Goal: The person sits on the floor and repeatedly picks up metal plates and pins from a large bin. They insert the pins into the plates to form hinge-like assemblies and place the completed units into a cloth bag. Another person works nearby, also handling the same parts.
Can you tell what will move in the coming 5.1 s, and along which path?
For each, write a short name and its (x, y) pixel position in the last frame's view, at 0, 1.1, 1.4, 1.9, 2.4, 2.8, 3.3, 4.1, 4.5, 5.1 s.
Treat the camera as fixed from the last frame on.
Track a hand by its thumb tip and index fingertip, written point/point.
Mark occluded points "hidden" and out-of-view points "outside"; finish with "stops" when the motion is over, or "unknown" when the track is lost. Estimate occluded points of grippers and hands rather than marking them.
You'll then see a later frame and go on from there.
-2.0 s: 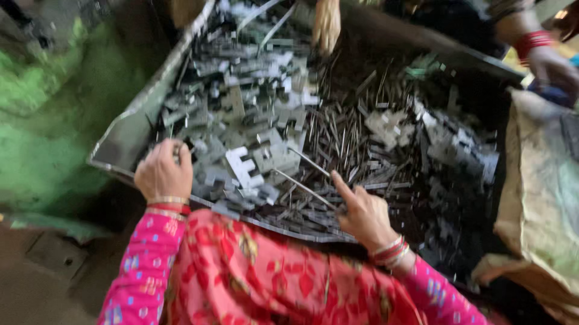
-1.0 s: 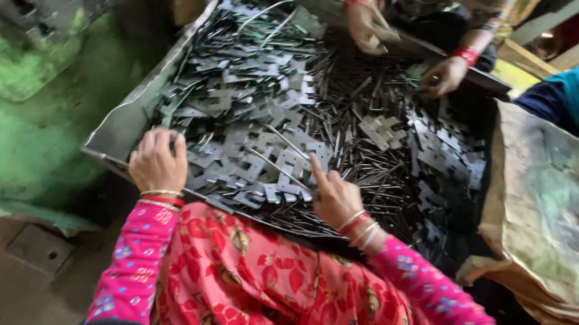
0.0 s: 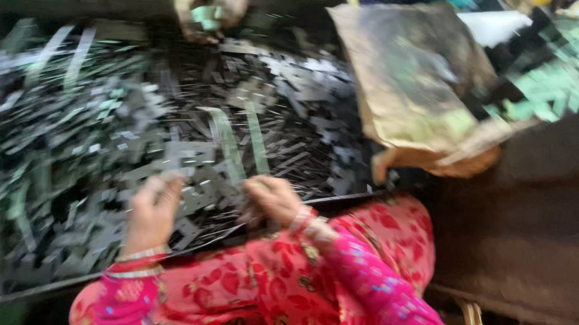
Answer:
bent metal wire tongs: (244, 158) (292, 152) (281, 158) (274, 156) (269, 154) (268, 166) (84, 166) (58, 205) stops
notched steel hinge plate: hidden hidden hidden hidden hidden hidden hidden (146, 176) (185, 186) (171, 137)
notched steel hinge plate: hidden hidden hidden hidden hidden hidden hidden hidden (269, 164) (281, 175)
left hand: (179, 188)/(177, 180) (290, 153)/(312, 140) (254, 156)/(270, 130) (325, 107)/(327, 91) (252, 164)/(266, 139) (250, 183)/(257, 151) (109, 187)/(74, 192) (186, 162)/(170, 158) (168, 164)/(168, 157) (185, 126)/(186, 125)
right hand: (249, 184)/(244, 190) (315, 180)/(324, 187) (321, 179)/(330, 187) (324, 185)/(333, 190) (322, 181)/(332, 189) (324, 181)/(331, 188) (325, 182)/(331, 192) (278, 171)/(290, 154) (265, 173)/(283, 153) (277, 179)/(286, 177)

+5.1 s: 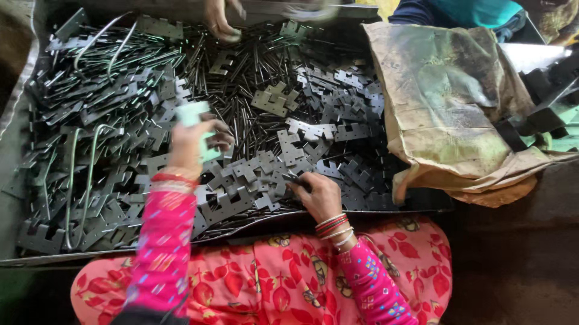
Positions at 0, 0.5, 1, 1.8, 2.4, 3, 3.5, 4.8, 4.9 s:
notched steel hinge plate: (196, 129) (231, 119) (246, 187) (288, 171) (455, 104) (442, 99) (442, 99) hidden hidden
notched steel hinge plate: (295, 181) (312, 169) (254, 190) (293, 169) (459, 105) (446, 100) (446, 100) hidden hidden
notched steel hinge plate: hidden hidden hidden hidden (170, 147) (170, 145) (252, 130) (340, 129) (416, 106)
notched steel hinge plate: hidden hidden hidden hidden hidden (249, 164) (275, 170) (344, 130) (420, 106)
notched steel hinge plate: (213, 145) (213, 145) (213, 145) (213, 145) (213, 145) (213, 145) (213, 145) (213, 145) (230, 142)
left hand: (211, 121)/(212, 120) (246, 122)/(248, 125) (232, 162)/(256, 165) (216, 171)/(206, 171) (145, 158)/(146, 146) (174, 134)/(180, 134) (247, 137)/(242, 136) (252, 144)/(249, 135) (228, 143)/(230, 129)
right hand: (290, 185)/(300, 184) (305, 177)/(313, 168) (251, 184)/(260, 172) (289, 179)/(290, 170) (462, 89)/(482, 83) (259, 172)/(250, 156) (285, 180)/(284, 174) (353, 150)/(353, 148) (416, 116)/(421, 114)

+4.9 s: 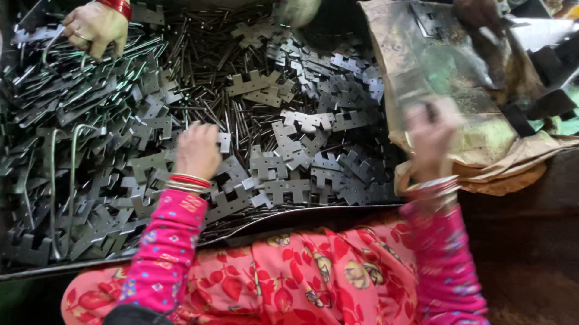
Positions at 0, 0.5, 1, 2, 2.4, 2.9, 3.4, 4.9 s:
notched steel hinge plate: (416, 97) (476, 93) stops
notched steel hinge plate: (421, 97) (481, 96) stops
notched steel hinge plate: (215, 142) (212, 129) (190, 132) (227, 173) (278, 167) (452, 83) (453, 89) hidden
notched steel hinge plate: (286, 136) (286, 136) (282, 139) (234, 177) (283, 164) (456, 84) (458, 91) hidden
notched steel hinge plate: hidden hidden hidden hidden hidden (181, 141) (175, 154) (227, 169)
left hand: (214, 143)/(214, 127) (206, 136)/(197, 133) (205, 126)/(218, 130) (212, 150)/(245, 152) (245, 146)/(243, 143) (183, 142)/(173, 141) (167, 174)/(175, 151) (227, 155)/(247, 152)
right hand: (415, 106)/(421, 104) (429, 94)/(437, 94) (282, 156)/(294, 147) (233, 197)/(242, 180) (289, 174)/(285, 168) (452, 87)/(462, 86) (315, 149)/(321, 140) (249, 186)/(256, 164)

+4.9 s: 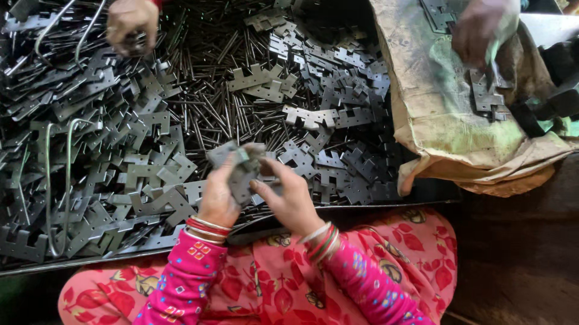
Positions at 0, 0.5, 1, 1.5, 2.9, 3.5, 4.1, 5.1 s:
notched steel hinge plate: (232, 168) (444, 89) (472, 85) (472, 85) hidden hidden hidden hidden
notched steel hinge plate: (244, 176) (449, 90) (477, 88) (477, 88) hidden hidden hidden hidden
notched steel hinge plate: hidden hidden hidden (143, 151) (231, 169) (285, 158) (430, 74) (437, 59)
notched steel hinge plate: hidden hidden hidden (288, 155) (239, 174) (290, 158) (436, 74) (442, 61)
notched steel hinge plate: hidden hidden hidden hidden hidden hidden (153, 137) (186, 125)
left hand: (231, 153)/(251, 150) (232, 169)/(213, 161) (221, 178)/(208, 167) (110, 136)/(134, 134) (204, 146)/(239, 148) (220, 163)/(202, 149) (118, 139)/(138, 138) (202, 134)/(187, 134)
right hand: (253, 184)/(261, 162) (446, 84)/(457, 76) (378, 128)/(388, 120) (288, 162)/(300, 151) (237, 172)/(248, 166) (290, 168)/(289, 165) (438, 91)/(438, 93) (247, 181)/(263, 161)

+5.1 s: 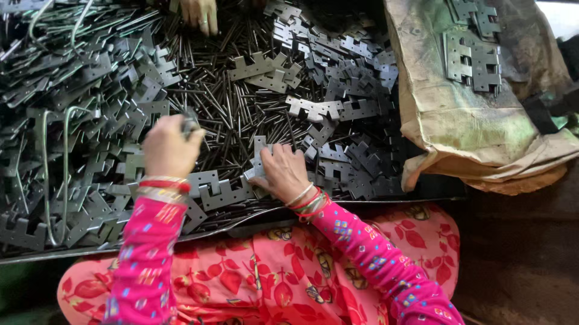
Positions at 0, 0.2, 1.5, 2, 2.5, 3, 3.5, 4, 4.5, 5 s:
notched steel hinge plate: (188, 123) (214, 126) (273, 161) (464, 75) (490, 78) (490, 78) (490, 78) (490, 78) hidden hidden
notched steel hinge plate: (260, 157) (260, 159) (280, 160) (466, 76) (495, 81) (495, 81) (495, 81) (495, 81) hidden hidden
notched steel hinge plate: hidden hidden hidden (224, 160) (212, 174) (194, 130) (236, 129) (169, 141) (231, 170) (273, 167)
notched steel hinge plate: hidden hidden hidden hidden hidden (294, 171) (302, 153) (303, 146) (254, 177) (279, 167)
thin steel hinge pin: hidden hidden hidden hidden hidden hidden hidden (181, 135) (242, 167) (287, 158)
left hand: (204, 131)/(189, 129) (218, 137)/(205, 132) (256, 175)/(250, 163) (217, 158)/(213, 156) (188, 146)/(233, 158) (211, 137)/(201, 130) (235, 143)/(226, 137) (176, 120)/(187, 123) (228, 150)/(252, 148) (212, 176)/(212, 173)
right hand: (251, 179)/(267, 160) (258, 181)/(269, 158) (286, 171)/(281, 164) (452, 91)/(458, 81) (362, 136)/(367, 129) (287, 182)/(296, 169) (310, 167)/(314, 151) (313, 158)/(313, 151) (259, 189)/(267, 171) (283, 178)/(280, 170)

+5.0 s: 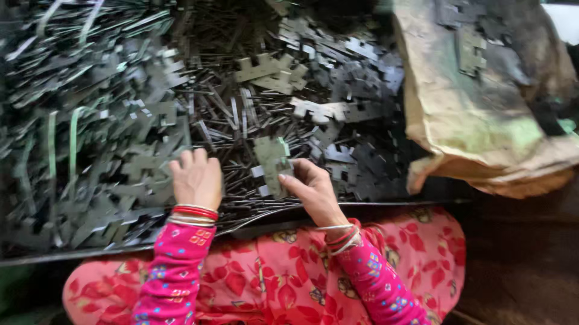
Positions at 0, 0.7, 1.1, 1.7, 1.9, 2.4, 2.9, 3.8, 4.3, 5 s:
notched steel hinge plate: (271, 164) (477, 101) stops
notched steel hinge plate: (277, 164) (482, 104) stops
notched steel hinge plate: hidden (163, 130) (184, 148) (205, 133) (240, 159) (240, 161) (167, 140) (247, 168) (273, 165) (515, 99)
notched steel hinge plate: hidden hidden hidden (303, 147) (293, 154) (297, 151) (298, 154) (254, 168) (278, 164) (521, 100)
notched steel hinge plate: hidden hidden hidden hidden hidden hidden hidden (169, 161) (189, 158) (176, 140)
thin steel hinge pin: hidden hidden hidden hidden hidden hidden (206, 144) (261, 160) (286, 158) hidden
left hand: (209, 174)/(208, 170) (149, 136)/(124, 116) (168, 154)/(175, 135) (226, 152)/(224, 148) (233, 164)/(235, 156) (229, 164)/(231, 161) (167, 128)/(181, 127) (234, 145)/(258, 144) (204, 172)/(183, 153) (148, 129)/(173, 131)
right hand: (281, 175)/(278, 167) (487, 113)/(516, 111) (304, 175)/(314, 162) (310, 159)/(309, 153) (304, 164)/(303, 157) (309, 162)/(308, 153) (311, 164)/(306, 160) (257, 175)/(254, 168) (278, 172)/(277, 162) (525, 97)/(535, 96)

